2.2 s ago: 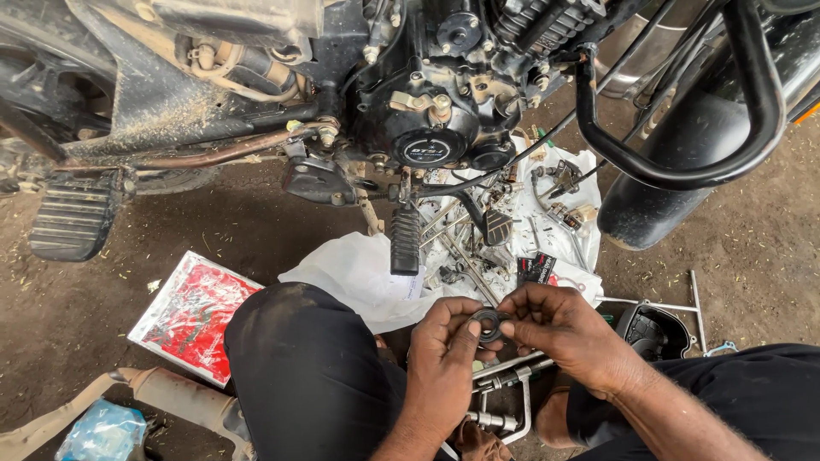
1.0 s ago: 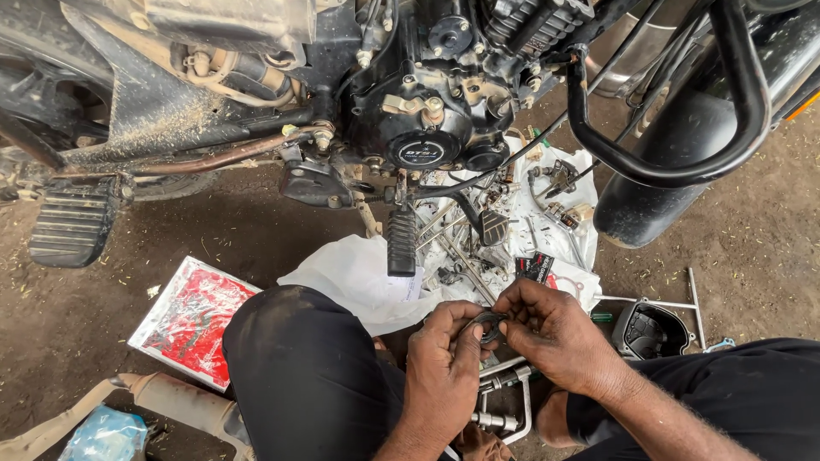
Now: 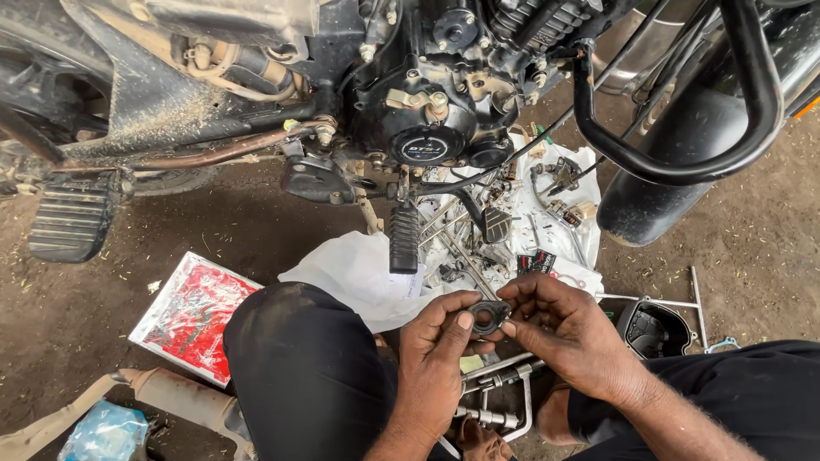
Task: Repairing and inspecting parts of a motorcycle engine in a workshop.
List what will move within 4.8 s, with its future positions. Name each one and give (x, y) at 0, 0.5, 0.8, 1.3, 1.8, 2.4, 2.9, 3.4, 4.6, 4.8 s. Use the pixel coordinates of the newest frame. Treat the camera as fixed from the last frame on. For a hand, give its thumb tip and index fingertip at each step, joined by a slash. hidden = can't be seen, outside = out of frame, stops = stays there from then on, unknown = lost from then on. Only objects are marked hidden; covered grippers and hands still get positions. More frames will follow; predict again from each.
black oval flange with center hole: (484, 318) (490, 325) (494, 329) (485, 323) (486, 330) (488, 333) (493, 335) (496, 331) (497, 319) (494, 317)
thin rubber O-ring: hidden hidden hidden hidden hidden hidden hidden (516, 320) (515, 308) (523, 298)
left hand: (468, 314)/(480, 300) (477, 320)/(485, 304) (479, 330)/(487, 304) (467, 334)/(477, 292) (471, 338)/(483, 299) (475, 342)/(488, 305) (476, 342)/(491, 310) (476, 338)/(481, 313) (487, 329)/(497, 317) (480, 329)/(486, 307)
right hand: (509, 328)/(501, 299) (507, 311)/(500, 315) (504, 314)/(501, 319) (498, 352)/(492, 324) (504, 353)/(493, 330) (505, 361)/(496, 339) (516, 339)/(514, 327) (533, 312)/(525, 319) (527, 319)/(521, 319) (541, 304)/(539, 299)

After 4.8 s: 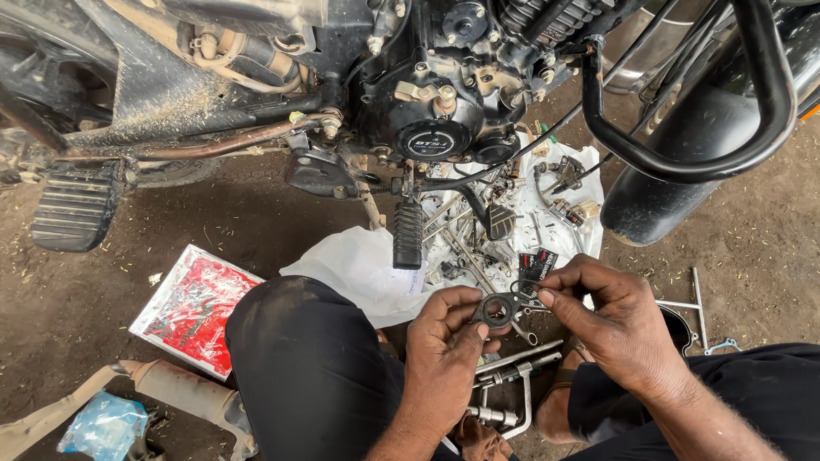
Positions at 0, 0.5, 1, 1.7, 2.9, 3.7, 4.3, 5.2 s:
black oval flange with center hole: (497, 311) (499, 310) (492, 319) (491, 321) (488, 315) (484, 315) (478, 311) (486, 316)
thin rubber O-ring: (527, 293) (546, 292) (543, 298) (527, 306) (530, 297) hidden hidden hidden
left hand: (482, 324)/(489, 302) (482, 329)/(486, 299) (486, 322)/(485, 302) (470, 315)/(490, 304) (472, 319)/(484, 294) (485, 335)/(475, 291) (483, 327)/(478, 293) (487, 333)/(486, 305)
right hand: (545, 300)/(543, 294) (564, 298)/(557, 292) (562, 297)/(557, 297) (537, 311)/(536, 315) (545, 297)/(541, 300) (509, 301)/(503, 303) (501, 317)/(497, 314) (504, 323)/(508, 318)

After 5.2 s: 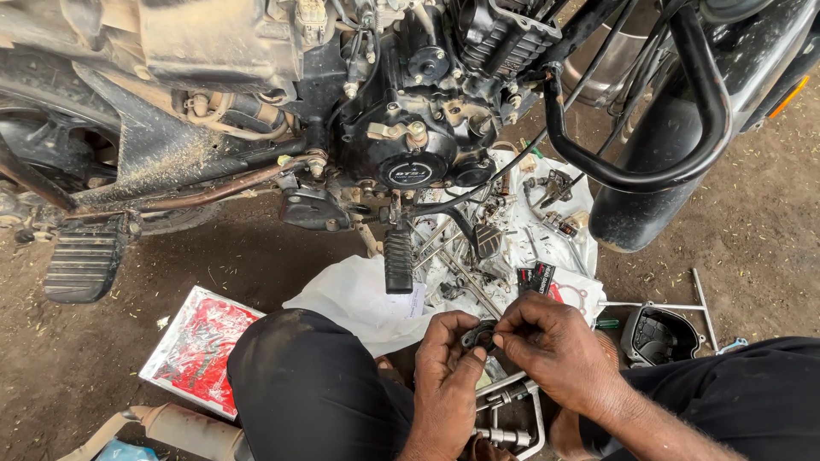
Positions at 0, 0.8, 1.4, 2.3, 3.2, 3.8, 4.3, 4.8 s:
black oval flange with center hole: (479, 337) (485, 343) (483, 340) (488, 340) (488, 337) (492, 342) stops
left hand: (481, 354)/(478, 326) (485, 341)/(484, 333) (478, 339)/(469, 329) (477, 342)/(471, 319) (479, 341)/(466, 323) (476, 342)/(463, 324) (475, 341)/(461, 324) (491, 361)/(483, 327)
right hand: (498, 343)/(502, 337) (501, 348)/(505, 336) (497, 337)/(489, 336) (501, 333)/(494, 326) (508, 347)/(495, 320) stops

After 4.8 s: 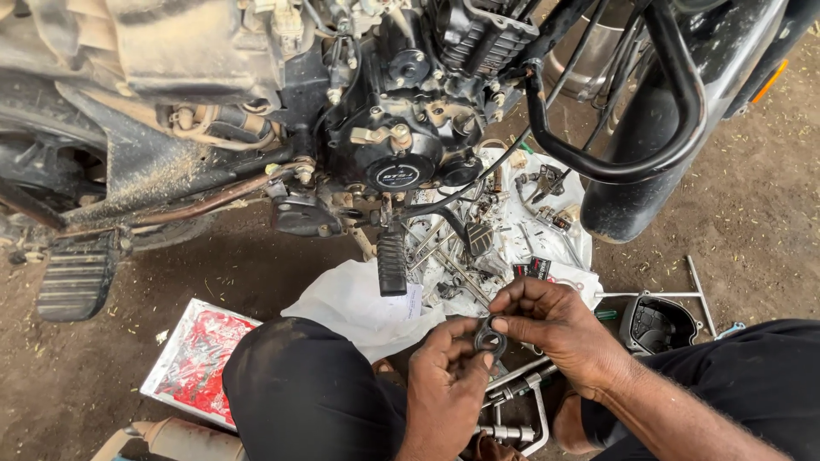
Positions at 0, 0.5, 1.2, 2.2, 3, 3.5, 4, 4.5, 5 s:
black oval flange with center hole: (489, 339) (485, 331) (484, 334) (475, 331) (464, 334) (464, 336) (467, 345) (464, 337) (468, 331)
left hand: (486, 358)/(477, 324) (488, 348)/(480, 331) (484, 355)/(479, 338) (479, 345)/(472, 330) (467, 338)/(467, 327) (465, 339)/(464, 329) (451, 338)/(464, 335) (456, 329)/(463, 333) (468, 337)/(463, 316)
right hand: (495, 326)/(494, 313) (492, 331)/(487, 321) (493, 333)/(488, 325) (495, 328)/(484, 320) (482, 345)/(480, 335) (480, 349)/(479, 338) (482, 344)/(479, 335) (490, 327)/(475, 325) (489, 343)/(487, 333)

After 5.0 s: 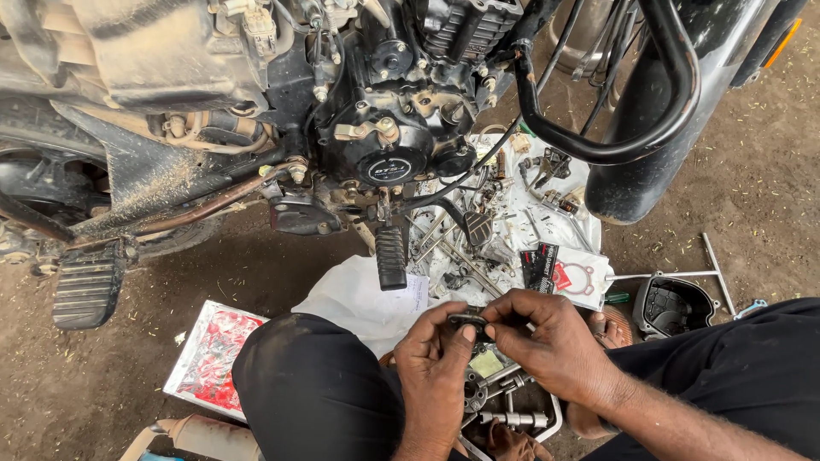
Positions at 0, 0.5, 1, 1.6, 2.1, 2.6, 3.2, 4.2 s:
left hand: (469, 329)/(463, 307) (472, 330)/(474, 326) (464, 324)/(464, 322) (464, 331)/(466, 321) (477, 333)/(477, 324) (476, 335)/(476, 324) (478, 335)/(479, 327) (463, 324)/(464, 325)

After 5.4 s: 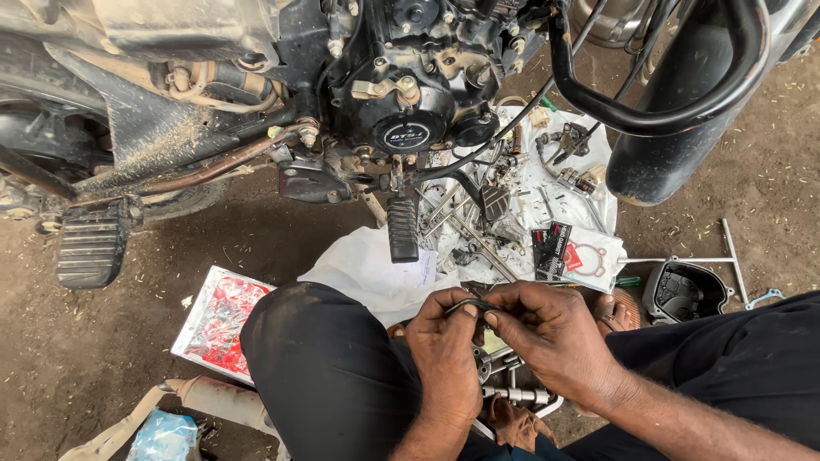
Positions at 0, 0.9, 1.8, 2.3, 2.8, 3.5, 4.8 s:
black oval flange with center hole: (469, 306) (483, 310) (506, 295) (508, 296) (505, 299) (494, 310) (495, 315)
left hand: (470, 308)/(474, 304) (467, 296)/(480, 301) (497, 314)/(500, 299) (498, 316)/(501, 301) (497, 311)/(501, 306) (478, 307)/(491, 307) (485, 311)/(490, 305)
right hand: (489, 320)/(484, 308) (506, 305)/(497, 299) (508, 305)/(500, 290) (509, 305)/(502, 296) (509, 304)/(503, 299) (513, 302)/(497, 289) (507, 310)/(497, 299)

